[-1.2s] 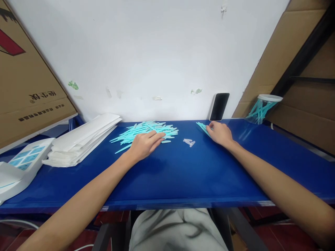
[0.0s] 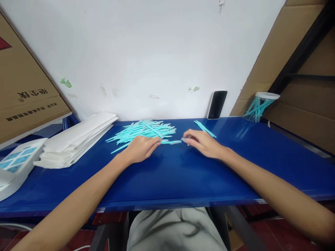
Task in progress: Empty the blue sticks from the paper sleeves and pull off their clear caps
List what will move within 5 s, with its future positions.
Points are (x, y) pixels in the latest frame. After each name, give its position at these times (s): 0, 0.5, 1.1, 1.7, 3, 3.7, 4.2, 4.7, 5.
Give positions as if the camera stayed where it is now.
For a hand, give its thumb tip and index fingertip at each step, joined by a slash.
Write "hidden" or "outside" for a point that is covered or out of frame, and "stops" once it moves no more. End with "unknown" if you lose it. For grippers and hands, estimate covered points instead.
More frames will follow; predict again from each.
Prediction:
blue plastic stick: (163, 143) (141, 136) (165, 129) (206, 129) (202, 126) hidden hidden hidden hidden
blue plastic stick: hidden hidden hidden hidden (148, 133) (164, 140) (143, 123) (179, 133) (181, 133)
clear plastic cap: (184, 140) (191, 136) hidden hidden hidden hidden hidden hidden hidden
clear plastic cap: hidden hidden hidden hidden hidden (180, 142) (191, 132) hidden hidden
left hand: (159, 144)/(160, 143) (148, 135)/(147, 141) (168, 139)/(167, 138) (158, 139)/(161, 133) (149, 132)/(149, 134) (158, 138)/(157, 143) (138, 126)/(138, 132) (170, 145)/(169, 147) (177, 153)/(173, 147)
right hand: (184, 140)/(184, 142) (192, 135)/(191, 138) (184, 136)/(179, 137) (204, 127)/(208, 130) (203, 126)/(202, 125) (181, 144)/(180, 145) (195, 132)/(190, 133) (173, 143)/(174, 150) (179, 138)/(179, 146)

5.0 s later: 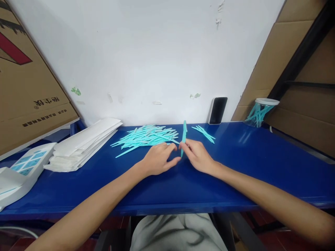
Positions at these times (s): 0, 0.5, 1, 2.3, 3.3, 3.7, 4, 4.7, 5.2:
blue plastic stick: (184, 138) (206, 128) (205, 132) hidden hidden hidden hidden hidden hidden
blue plastic stick: hidden hidden (157, 138) (153, 140) (170, 145) (199, 128) (203, 131) hidden hidden
blue plastic stick: hidden hidden hidden hidden hidden hidden hidden (161, 143) (170, 151)
left hand: (179, 158)/(176, 152) (161, 144)/(163, 139) (160, 139)/(160, 140) (157, 140)/(152, 147) (176, 147)/(173, 148) (156, 146)/(157, 143) (155, 145)/(156, 143) (163, 145)/(164, 145) (171, 152)/(169, 153)
right hand: (181, 143)/(181, 151) (207, 131)/(208, 134) (206, 130)/(206, 135) (189, 142)/(190, 145) (180, 150)/(179, 153) (205, 131)/(204, 134) (209, 133)/(205, 131) (187, 144)/(185, 140) (181, 152)/(183, 155)

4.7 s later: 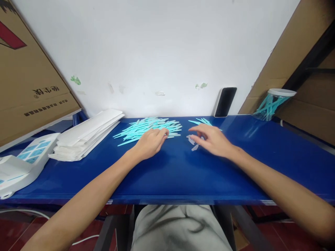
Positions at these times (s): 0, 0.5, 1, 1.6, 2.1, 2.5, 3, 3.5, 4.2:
blue plastic stick: (163, 135) (173, 143) (157, 136) (183, 139) (211, 129) (219, 123) (209, 121) hidden hidden
blue plastic stick: hidden hidden hidden hidden (161, 137) (161, 137) (165, 144) (165, 145) (174, 142)
clear plastic cap: hidden (183, 144) (194, 135) hidden hidden hidden hidden hidden hidden
clear plastic cap: hidden hidden hidden hidden (170, 137) (170, 137) (177, 145) (177, 145) (185, 143)
left hand: (165, 137)/(167, 137) (174, 144)/(171, 145) (164, 137)/(167, 133) (182, 147)/(176, 154) (165, 139)/(165, 140) (164, 141)/(165, 137) (169, 146)/(170, 142) (168, 144)/(166, 144) (172, 143)/(170, 144)
right hand: (191, 137)/(188, 132) (184, 145)/(186, 148) (196, 136)/(193, 135) (181, 147)/(185, 152) (208, 122)/(212, 128) (217, 119)/(217, 123) (211, 122)/(206, 119) (207, 124)/(204, 117) (184, 147)/(184, 146)

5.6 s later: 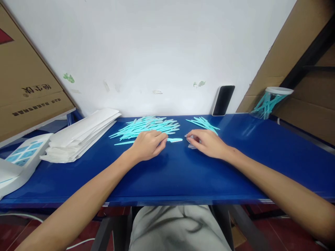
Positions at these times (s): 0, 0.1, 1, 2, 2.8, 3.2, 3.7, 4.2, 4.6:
blue plastic stick: (167, 140) (167, 137) (189, 122) hidden hidden hidden hidden hidden hidden
blue plastic stick: (128, 142) (128, 142) (128, 142) (135, 149) (168, 147) (159, 141) (172, 143) (187, 123) (206, 120)
clear plastic cap: hidden hidden hidden (150, 145) (182, 146) (193, 135) hidden hidden hidden
left hand: (164, 140)/(165, 142) (164, 139)/(168, 138) (167, 136)/(168, 134) (144, 150)/(137, 152) (174, 147)/(173, 150) (163, 142)/(163, 144) (174, 140)/(174, 142) (165, 141)/(167, 135) (162, 142)/(163, 140)
right hand: (189, 139)/(188, 140) (189, 139)/(188, 141) (193, 129)/(196, 134) (215, 124)/(216, 129) (183, 146)/(191, 151) (193, 134)/(198, 142) (180, 146)/(183, 148) (190, 130)/(191, 136) (209, 123)/(208, 124)

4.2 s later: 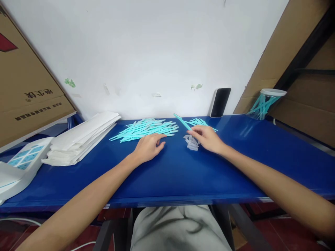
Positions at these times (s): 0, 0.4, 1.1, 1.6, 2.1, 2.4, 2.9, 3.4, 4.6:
blue plastic stick: (186, 125) (204, 122) hidden hidden hidden hidden hidden hidden hidden
blue plastic stick: hidden (161, 139) (162, 145) (168, 142) (157, 136) (161, 141) (169, 140) (178, 124) hidden
clear plastic cap: hidden (173, 138) (175, 145) (183, 141) (190, 131) (189, 137) hidden hidden hidden
left hand: (164, 143)/(167, 137) (162, 143)/(163, 142) (164, 145)/(161, 146) (168, 143)/(166, 145) (161, 139)/(162, 135) (164, 142)/(165, 146) (169, 134)/(172, 142) (170, 142)/(172, 138) (165, 146)/(162, 141)
right hand: (188, 132)/(190, 138) (207, 125)/(206, 125) (205, 126)/(206, 123) (185, 142)/(182, 140) (191, 132)/(197, 139) (190, 136)/(197, 141) (179, 148)/(183, 146) (187, 136)/(188, 139) (200, 131)/(202, 135)

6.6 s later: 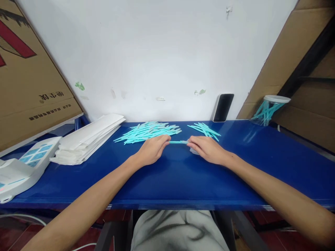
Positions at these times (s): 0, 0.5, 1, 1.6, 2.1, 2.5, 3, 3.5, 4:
blue plastic stick: (172, 142) (160, 139) (175, 141) (172, 140) (203, 123) hidden hidden hidden hidden
blue plastic stick: hidden hidden hidden hidden hidden (172, 138) (173, 139) (171, 142) (169, 144)
clear plastic cap: (186, 142) (196, 138) hidden hidden hidden hidden hidden hidden hidden
left hand: (168, 143)/(169, 144) (166, 140)/(164, 142) (177, 149)/(178, 147) (179, 148)/(179, 146) (165, 145)/(165, 136) (165, 145)/(165, 142) (166, 145)/(166, 147) (166, 146)/(166, 145) (166, 148)/(162, 151)
right hand: (189, 144)/(192, 148) (196, 137)/(199, 143) (185, 153)/(182, 148) (179, 158)/(182, 159) (209, 129)/(212, 134) (216, 131)/(218, 136) (211, 131)/(216, 135) (196, 139)/(196, 140) (194, 141)/(192, 143)

